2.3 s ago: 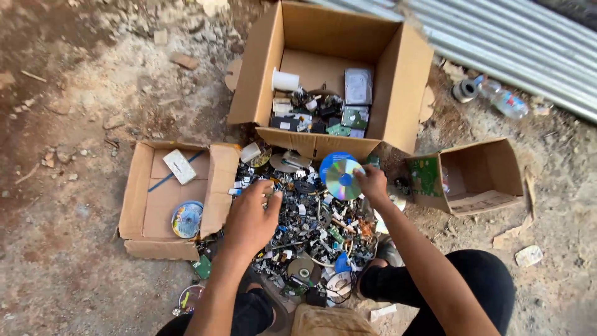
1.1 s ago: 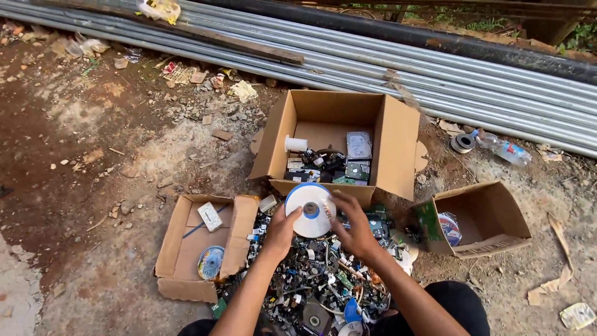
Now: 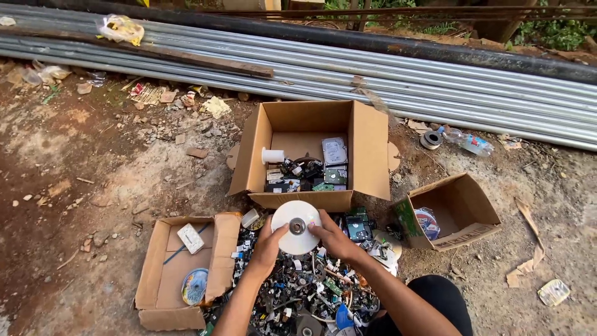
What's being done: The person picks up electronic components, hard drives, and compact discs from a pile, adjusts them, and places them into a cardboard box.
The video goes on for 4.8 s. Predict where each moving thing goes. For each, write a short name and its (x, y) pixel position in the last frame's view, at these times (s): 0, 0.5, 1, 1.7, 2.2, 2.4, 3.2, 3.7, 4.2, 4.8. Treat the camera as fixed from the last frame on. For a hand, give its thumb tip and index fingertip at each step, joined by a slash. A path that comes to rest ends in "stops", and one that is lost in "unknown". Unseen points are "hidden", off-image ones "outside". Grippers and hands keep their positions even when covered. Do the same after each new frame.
stack of white and blue compact discs: (297, 227) (303, 209) (285, 225) (157, 257) (192, 284) (201, 283) stops
left hand: (288, 224)/(287, 215) (285, 222)/(283, 216) (274, 226)/(275, 213) (143, 260)/(143, 251) (181, 285)/(179, 279) (182, 293)/(186, 286) (213, 253)/(219, 244) (245, 264)/(244, 255) (240, 243)/(241, 235) (246, 243)/(244, 236)
right hand: (308, 224)/(304, 217) (320, 208)/(317, 203) (311, 228)/(299, 227) (308, 225)/(308, 211) (321, 261)/(319, 253) (311, 274)/(312, 266) (316, 283)/(313, 271) (347, 255)/(344, 247) (336, 289)/(336, 288) outside

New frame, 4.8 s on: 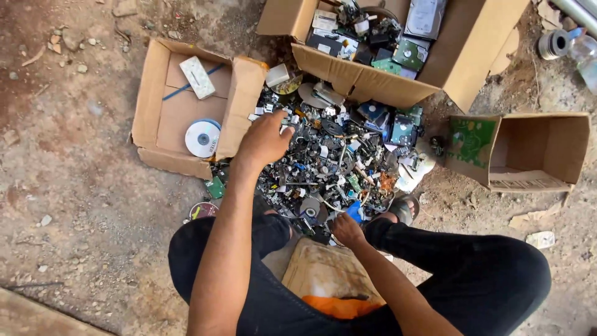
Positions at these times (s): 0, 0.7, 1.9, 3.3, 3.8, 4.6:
stack of discs with white CD-R label: (340, 233) (305, 222) (328, 105) (384, 148) (372, 133) (375, 120)
left hand: (291, 128)/(287, 113) (296, 127)/(290, 111) (302, 123)/(294, 111) (390, 131)/(389, 128) (364, 115)/(367, 116) (354, 121)/(352, 110)
right hand: (335, 227)/(333, 225) (309, 222)/(313, 212) (334, 112)/(335, 120) (358, 178)/(396, 109) (387, 139)/(386, 119) (400, 119)/(396, 112)

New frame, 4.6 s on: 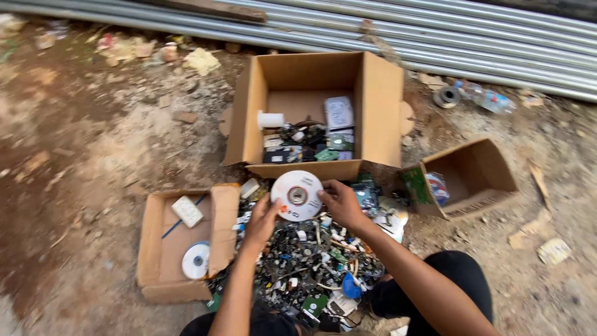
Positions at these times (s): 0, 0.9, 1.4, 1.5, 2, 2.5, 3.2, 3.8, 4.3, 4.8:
stack of discs with white CD-R label: (298, 196) (420, 189) (423, 187) (424, 187) (426, 180) stops
small hard drive with white label and green board: (366, 197) (366, 197) (366, 197) (366, 197) (366, 197) (366, 197) (355, 182) (300, 202) (286, 206) (293, 203)
right hand: (318, 189)/(318, 185) (432, 184)/(430, 183) (428, 190)/(433, 185) (429, 195)/(430, 195) (444, 164)/(444, 164) (354, 197)/(354, 190) (340, 193)/(355, 186) (324, 184)/(308, 197) (306, 223)/(298, 206) (308, 222)/(303, 204)

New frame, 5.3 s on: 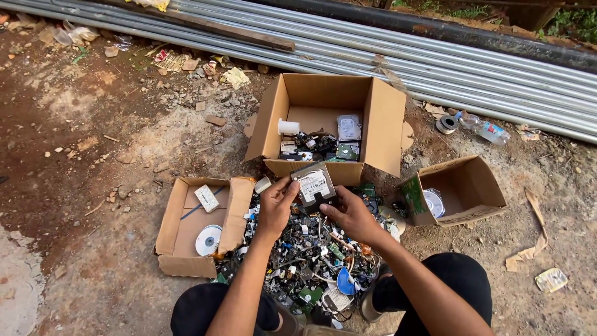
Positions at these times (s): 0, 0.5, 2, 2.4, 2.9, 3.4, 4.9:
small hard drive with white label and green board: (314, 185) (314, 184) (315, 198) (305, 195) (329, 201) (348, 146) (313, 147)
left hand: (298, 182)/(302, 174) (298, 182)/(303, 173) (294, 181)/(305, 175) (291, 189)/(294, 171) (304, 209)/(293, 194) (309, 210)/(302, 202) (277, 241)/(278, 231)
right hand: (322, 206)/(322, 196) (322, 205)/(322, 195) (326, 201)/(328, 189) (328, 212)/(316, 200) (339, 198)/(343, 192) (351, 146)/(357, 146) (372, 230)/(362, 222)

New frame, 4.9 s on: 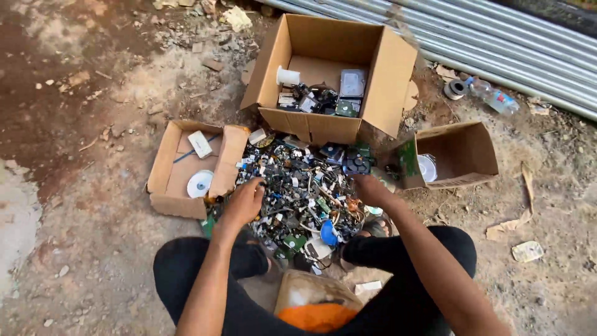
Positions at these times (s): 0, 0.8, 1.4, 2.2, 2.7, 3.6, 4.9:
white router with two antennas: (318, 248) (318, 248) (318, 248) (318, 246) (320, 248) (329, 150) (311, 114)
broken blue disc: (328, 233) (328, 233) (328, 233) (328, 233) (327, 233) (326, 195) (326, 195)
left hand: (259, 188)/(261, 179) (266, 182)/(264, 175) (257, 165)/(251, 163) (275, 163)/(271, 161) (279, 160)/(276, 157) (304, 150)/(305, 154) (285, 119)/(290, 105)
right hand: (356, 188)/(348, 180) (362, 199)/(358, 188) (337, 201)/(336, 196) (306, 235)/(332, 252) (323, 241)/(341, 242) (331, 166)/(339, 149) (336, 123)/(336, 110)

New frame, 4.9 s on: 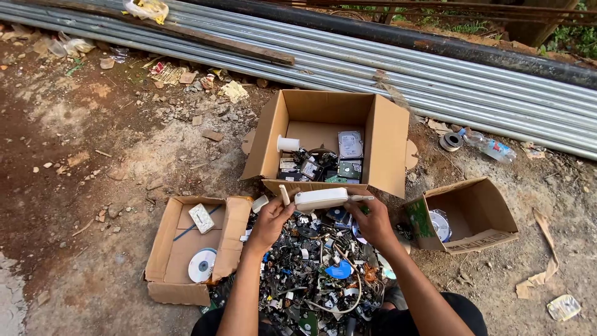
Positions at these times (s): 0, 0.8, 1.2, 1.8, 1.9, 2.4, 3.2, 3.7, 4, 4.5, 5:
white router with two antennas: (321, 199) (323, 206) (322, 207) (322, 208) (322, 204) (322, 204) (320, 205) (319, 201) (319, 201) (316, 201) (303, 204)
left hand: (294, 206)/(297, 190) (289, 196)/(298, 198) (289, 195)/(299, 202) (288, 196)/(298, 202) (289, 195)/(298, 201) (288, 198)/(295, 199) (285, 199)/(292, 199) (288, 206)/(285, 192) (292, 209)/(280, 192) (289, 210)/(290, 203) (276, 203)/(277, 200)
right hand: (346, 204)/(345, 190) (356, 194)/(350, 193) (356, 194)/(348, 197) (354, 196)/(348, 197) (351, 196)/(346, 196) (340, 205)/(342, 197) (341, 206)/(342, 197) (342, 206)/(343, 189) (348, 203)/(349, 180) (350, 204)/(341, 194) (336, 214)/(326, 206)

